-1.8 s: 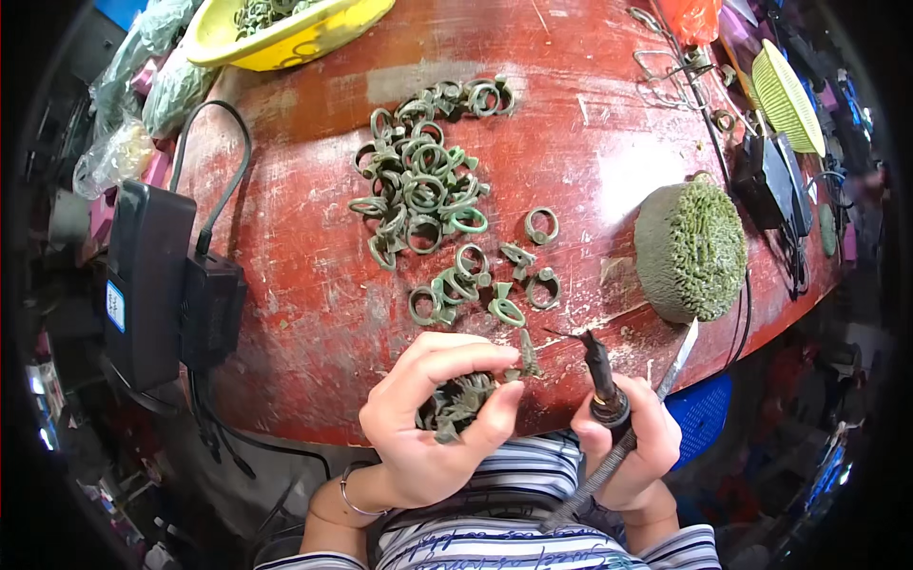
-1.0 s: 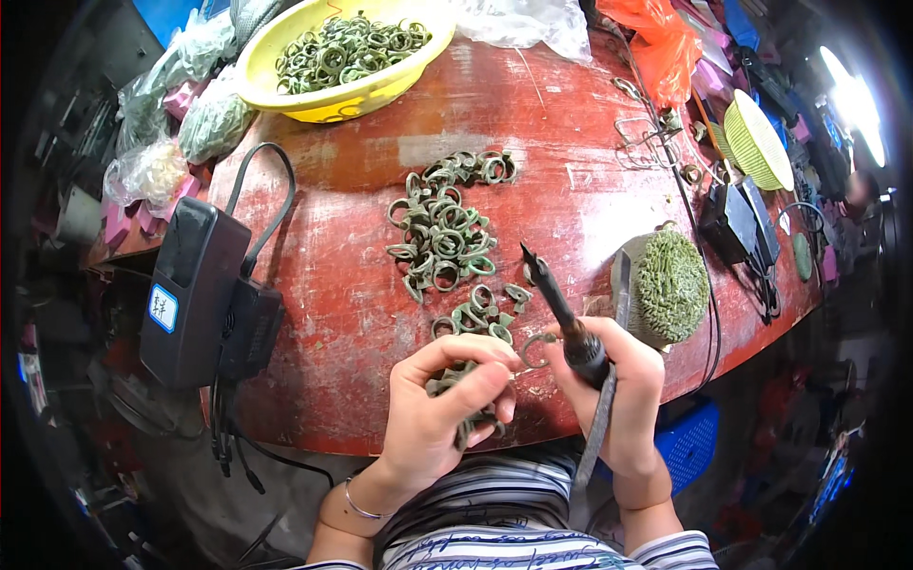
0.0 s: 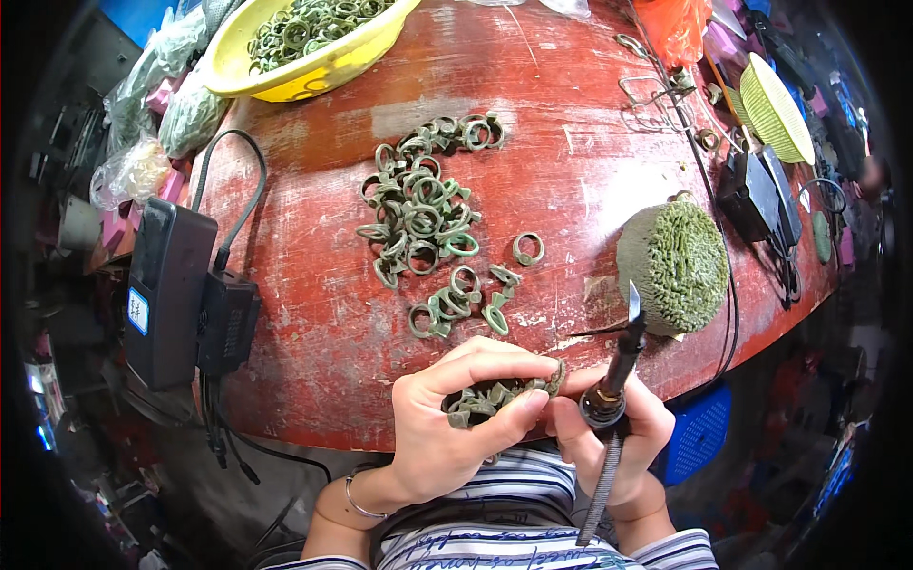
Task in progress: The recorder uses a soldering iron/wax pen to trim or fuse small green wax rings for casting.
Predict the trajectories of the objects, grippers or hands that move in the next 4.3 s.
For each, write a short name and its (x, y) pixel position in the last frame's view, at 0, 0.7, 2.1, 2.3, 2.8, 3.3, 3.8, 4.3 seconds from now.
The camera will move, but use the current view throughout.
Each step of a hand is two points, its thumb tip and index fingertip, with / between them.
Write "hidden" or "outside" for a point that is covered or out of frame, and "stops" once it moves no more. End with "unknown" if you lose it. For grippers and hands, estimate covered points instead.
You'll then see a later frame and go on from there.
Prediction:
black soldering iron: (613, 382) (599, 426) (597, 415) (610, 417) (595, 412) (582, 410) (592, 399) (593, 395)
flat metal scraper blade: (616, 435) (626, 448) (623, 451) (629, 449) (626, 446) (621, 447) (624, 437) (617, 439)
handful of green wax rings: (482, 403) (459, 412) hidden (459, 412) (466, 426) (466, 430) (454, 419) (255, 108)
green wax ring: (553, 378) (522, 373) hidden (521, 370) (508, 360) (507, 361) (499, 352) hidden
left hand: (539, 399)/(542, 365) (518, 401)/(504, 370) unknown
right hand: (542, 413)/(563, 375) (556, 448)/(590, 415) (561, 441)/(593, 413) (568, 442)/(596, 415) (559, 436)/(594, 407) (551, 437)/(589, 405) (552, 433)/(585, 395) (582, 421)/(590, 385)

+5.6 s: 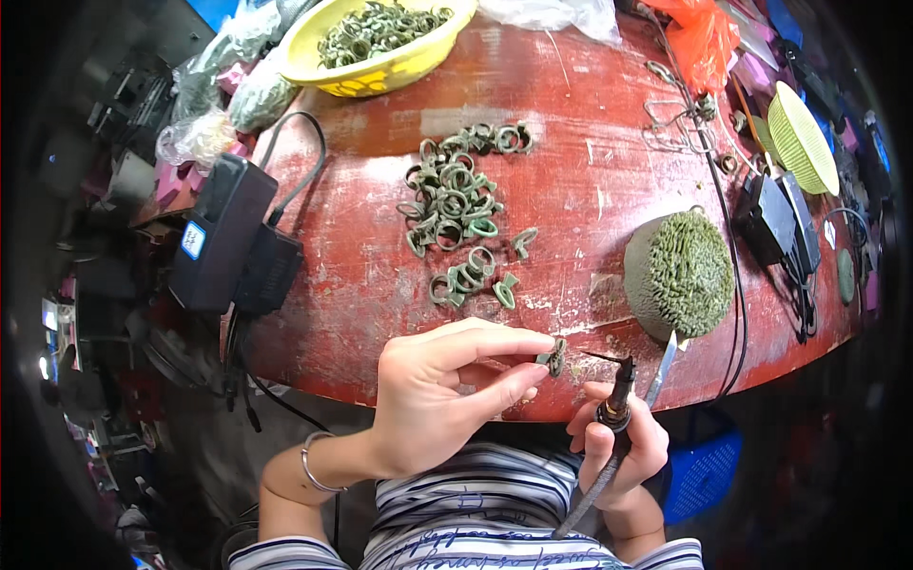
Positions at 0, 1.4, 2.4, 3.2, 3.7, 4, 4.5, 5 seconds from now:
black soldering iron: (619, 395) (596, 404) (610, 399) (601, 401) (600, 406) (604, 409) (600, 407) (582, 404)
green wax ring: (553, 356) (532, 339) hidden hidden hidden hidden hidden hidden
green wax ring: (504, 292) (504, 292) hidden (529, 345) (526, 349) (529, 345) (522, 334) (519, 336)
left hand: (524, 376)/(535, 344) (520, 382)/(524, 345) (532, 314)/(522, 277) (524, 364)/(521, 330) (520, 373)/(510, 335) (519, 373)/(516, 337) (517, 373)/(523, 340) (515, 381)/(524, 346)
right hand: (575, 424)/(593, 388) (560, 426)/(600, 407) (568, 428)/(600, 404) (565, 426)/(600, 406) (566, 434)/(601, 414) (565, 431)/(599, 413) (563, 429)/(597, 411) (550, 431)/(593, 410)

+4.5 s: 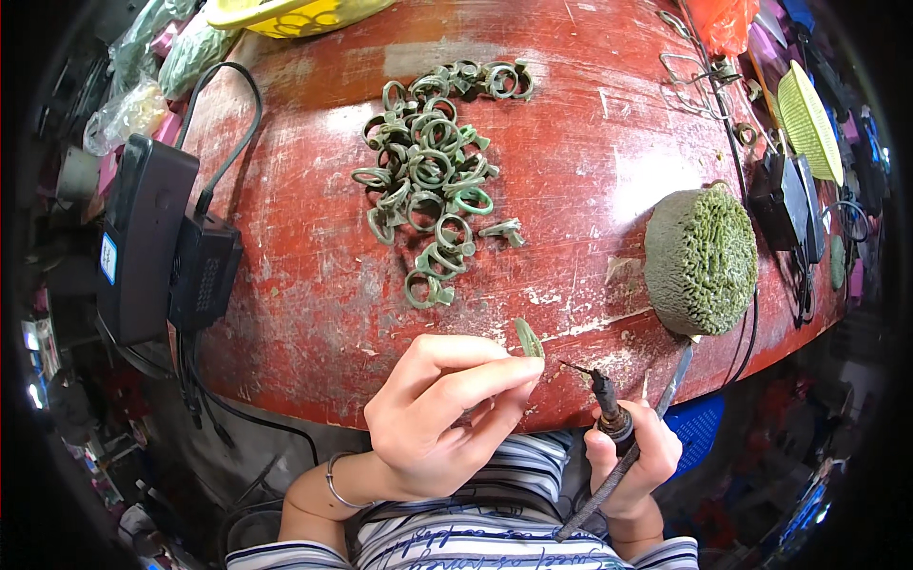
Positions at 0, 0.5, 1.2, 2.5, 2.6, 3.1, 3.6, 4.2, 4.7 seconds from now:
black soldering iron: (609, 406) (589, 401) (605, 396) (621, 386) (621, 386) (621, 384) (618, 394) (684, 399) (633, 419)
flat metal scraper blade: (633, 450) (627, 451) (631, 449) (635, 447) (636, 447) (634, 447) (632, 452) (671, 468) (626, 475)
green wax ring: (422, 288) (422, 288) (422, 288) (422, 288) (401, 289) (438, 302) (628, 338) hidden hidden
left hand: (520, 382)/(533, 355) (518, 390)/(533, 361) (518, 390)/(528, 361) (435, 330)/(403, 301) (431, 319)/(388, 290) (433, 332)/(427, 301) (547, 361)/(558, 335) (622, 352)/(641, 320) (612, 402)/(614, 367)
right hand: (569, 432)/(605, 410) (554, 433)/(600, 408) (560, 432)/(601, 403) (585, 422)/(606, 402) (585, 421)/(606, 403) (584, 420)/(607, 402) (572, 426)/(603, 400) (645, 433)/(644, 407) (568, 438)/(608, 403)

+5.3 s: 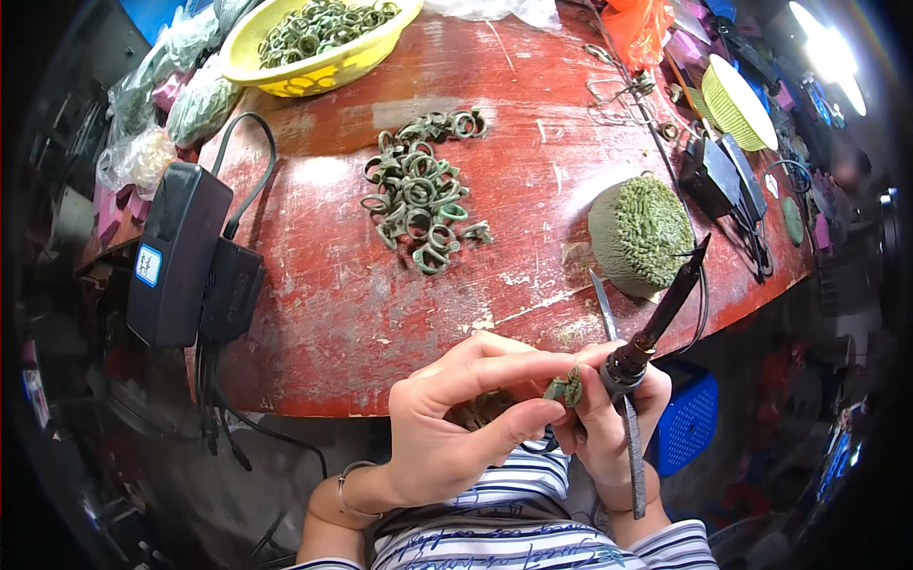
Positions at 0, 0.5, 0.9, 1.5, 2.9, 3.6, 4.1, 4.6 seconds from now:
black soldering iron: (649, 335) (589, 373) (574, 379) (573, 378) (583, 354) (592, 352) (607, 337) (608, 338)
flat metal scraper blade: (628, 399) (608, 406) (607, 407) (608, 405) (610, 395) (612, 393) (603, 382) (602, 386)
green wax ring: (566, 388) (505, 337) (501, 333) (499, 333) hidden hidden hidden hidden
bright green wax ring: (434, 256) (434, 256) (434, 256) (434, 256) (434, 256) (481, 306) (535, 346) (531, 355)
green wax ring: (425, 262) (425, 262) (425, 262) (425, 262) hidden (458, 292) (500, 307) (500, 307)
left hand: (560, 408)/(559, 358) (499, 359)/(485, 326) (495, 354)/(479, 322) (494, 355)/(477, 322) (426, 291)/(428, 260) (477, 327)/(458, 312) (524, 355)/(522, 316) (522, 362)/(520, 337)
right hand: (579, 368)/(561, 373) (545, 398)/(572, 359) (539, 403)/(576, 379) (542, 403)/(577, 377) (548, 388)/(575, 367) (556, 387)/(574, 365) (534, 380)/(543, 349) (533, 385)/(541, 361)

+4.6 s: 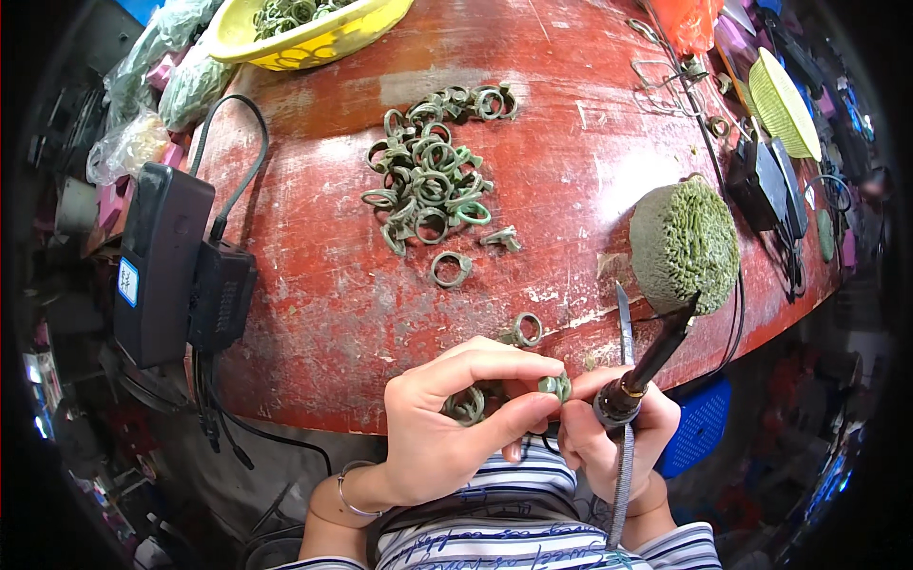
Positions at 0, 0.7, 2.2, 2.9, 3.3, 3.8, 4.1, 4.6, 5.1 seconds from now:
black soldering iron: (642, 372) (649, 379) (626, 379) (594, 396) (616, 400) (600, 399) (595, 399) (589, 397) (581, 392)
bright green wax ring: (556, 386) (570, 380) (455, 393) (449, 392) (448, 390) (473, 412) (472, 411) (472, 409) (481, 407)
green wax ring: (525, 329) (525, 329) (530, 363) (522, 352) (521, 352) (518, 341) (515, 340) stops
left hand: (545, 398)/(547, 369) (547, 409)/(551, 378) (516, 381)/(507, 351) (514, 379)/(501, 342) (516, 379)/(500, 343) (509, 390)/(521, 356) (508, 387)/(521, 353) (502, 386)/(515, 355) (512, 388)/(514, 361)
right hand: (554, 415)/(566, 389) (558, 415)/(577, 380) (558, 414)/(582, 362) (561, 430)/(603, 397) (573, 431)/(604, 401) (562, 425)/(600, 398) (558, 424)/(599, 399) (556, 422)/(595, 398) (552, 419)/(595, 393)

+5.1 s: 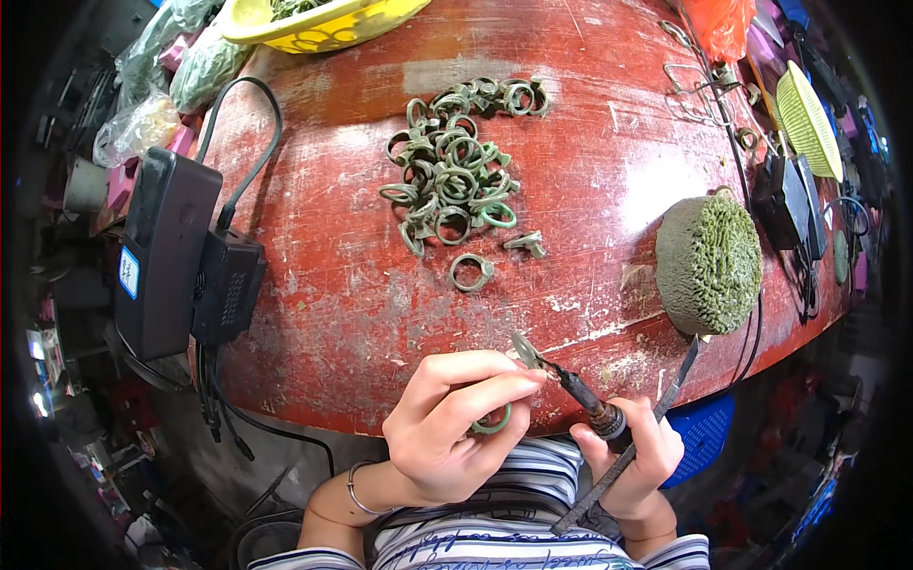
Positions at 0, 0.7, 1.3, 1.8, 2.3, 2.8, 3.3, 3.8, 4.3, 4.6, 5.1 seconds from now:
black soldering iron: (591, 403) (623, 397) (610, 404) (602, 403) (602, 399) (616, 403) (612, 403) (609, 402) (597, 402) (610, 399) (626, 399)
bright green wax ring: (491, 418) (488, 394) (485, 374) (481, 379) (482, 379) (482, 379) (483, 379) hidden hidden hidden hidden
green wax ring: (469, 272) (469, 272) (537, 348) (533, 353) (533, 354) (534, 354) (535, 355) (531, 350) (530, 349) (533, 351) hidden
left hand: (523, 399)/(529, 373) (475, 332)/(493, 339) (516, 363)/(511, 340) (514, 377)/(504, 352) unknown
right hand: (559, 428)/(605, 405) (580, 427)/(610, 398) (573, 433)/(608, 405) (569, 436)/(610, 409) (572, 433)/(611, 406) (575, 436)/(613, 410) (575, 435)/(612, 410) (574, 428)/(614, 405) (565, 431)/(611, 404) (570, 426)/(614, 400) (583, 434)/(611, 403)

